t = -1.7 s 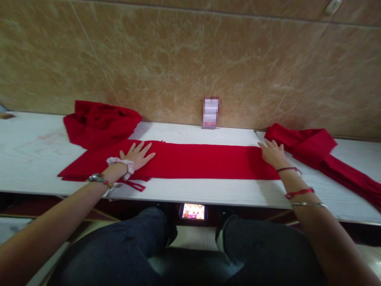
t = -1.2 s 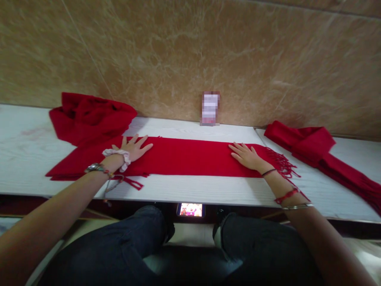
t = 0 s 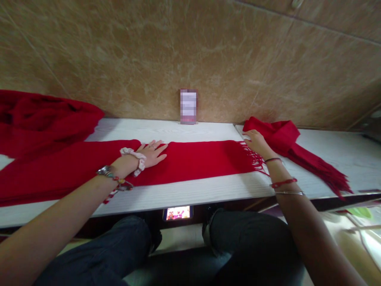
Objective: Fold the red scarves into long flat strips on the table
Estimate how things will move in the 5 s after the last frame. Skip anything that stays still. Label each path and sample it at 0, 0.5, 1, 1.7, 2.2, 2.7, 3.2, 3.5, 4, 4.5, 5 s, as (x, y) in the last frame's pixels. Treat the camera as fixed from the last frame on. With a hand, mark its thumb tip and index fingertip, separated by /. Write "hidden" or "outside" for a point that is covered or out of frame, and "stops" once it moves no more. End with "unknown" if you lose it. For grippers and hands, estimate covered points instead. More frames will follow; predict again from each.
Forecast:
right hand: (245, 140)/(241, 135) (240, 141)/(244, 140) (262, 136)/(255, 134) (253, 153)/(246, 152) (262, 155)/(255, 153) (275, 158)/(267, 156) (280, 158)/(273, 158) (265, 163)/(258, 165) (272, 164)/(265, 167) (268, 164)/(261, 166) (260, 167)/(258, 167)

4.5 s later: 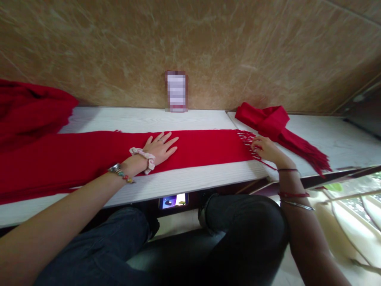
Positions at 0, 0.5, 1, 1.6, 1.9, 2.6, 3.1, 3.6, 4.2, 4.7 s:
right hand: (258, 149)/(252, 151) (251, 153)/(249, 153) (260, 150)/(261, 149) (275, 149)/(267, 150) (253, 146)/(247, 147) (266, 147)/(263, 145) unknown

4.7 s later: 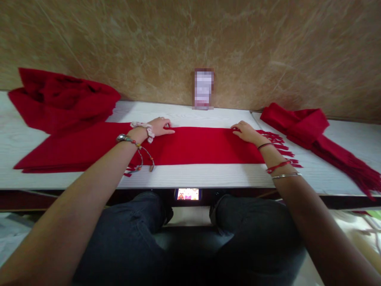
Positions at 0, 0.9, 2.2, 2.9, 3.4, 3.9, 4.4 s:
red fringed scarf: (201, 145) (201, 144) (203, 154) stops
left hand: (176, 132)/(171, 128) (158, 127)/(156, 124) (147, 159)/(151, 156) (202, 163)/(210, 153) stops
right hand: (234, 132)/(230, 129) (247, 129)/(246, 130) (271, 163)/(262, 159) (282, 162)/(273, 160) (229, 155)/(222, 145) (236, 153)/(230, 144) (245, 151)/(241, 143)

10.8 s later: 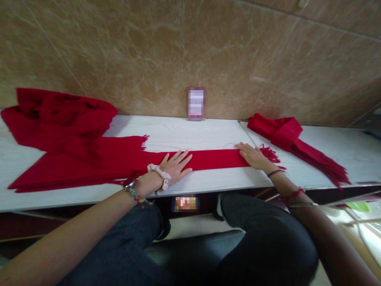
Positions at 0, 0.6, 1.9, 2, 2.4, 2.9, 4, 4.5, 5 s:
left hand: (189, 169)/(190, 157) (201, 168)/(202, 156) (217, 164)/(219, 164) (218, 164)/(220, 163) (217, 168)/(221, 167) (216, 163)/(216, 152) (169, 161)/(167, 149) (151, 171)/(153, 152) (130, 166)/(140, 165)
right hand: (242, 153)/(236, 146) (210, 161)/(204, 152) (256, 162)/(250, 164) (258, 159)/(253, 161) (261, 165)/(255, 167) (240, 153)/(234, 146) (180, 169)/(174, 160) (167, 171)/(160, 166) (167, 170)/(155, 171)

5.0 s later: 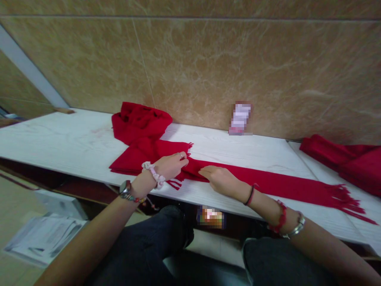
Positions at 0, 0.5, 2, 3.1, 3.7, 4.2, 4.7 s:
left hand: (178, 167)/(184, 168) (168, 172)/(176, 174) (216, 173)/(217, 160) (232, 174)/(230, 160) (217, 174)/(215, 161) (229, 174)/(226, 161) (203, 165)/(197, 154)
right hand: (208, 178)/(197, 176) (208, 181)/(197, 178) (219, 175)/(219, 162) (259, 170)/(254, 158) (302, 180)/(296, 170) (253, 175)/(246, 164) unknown

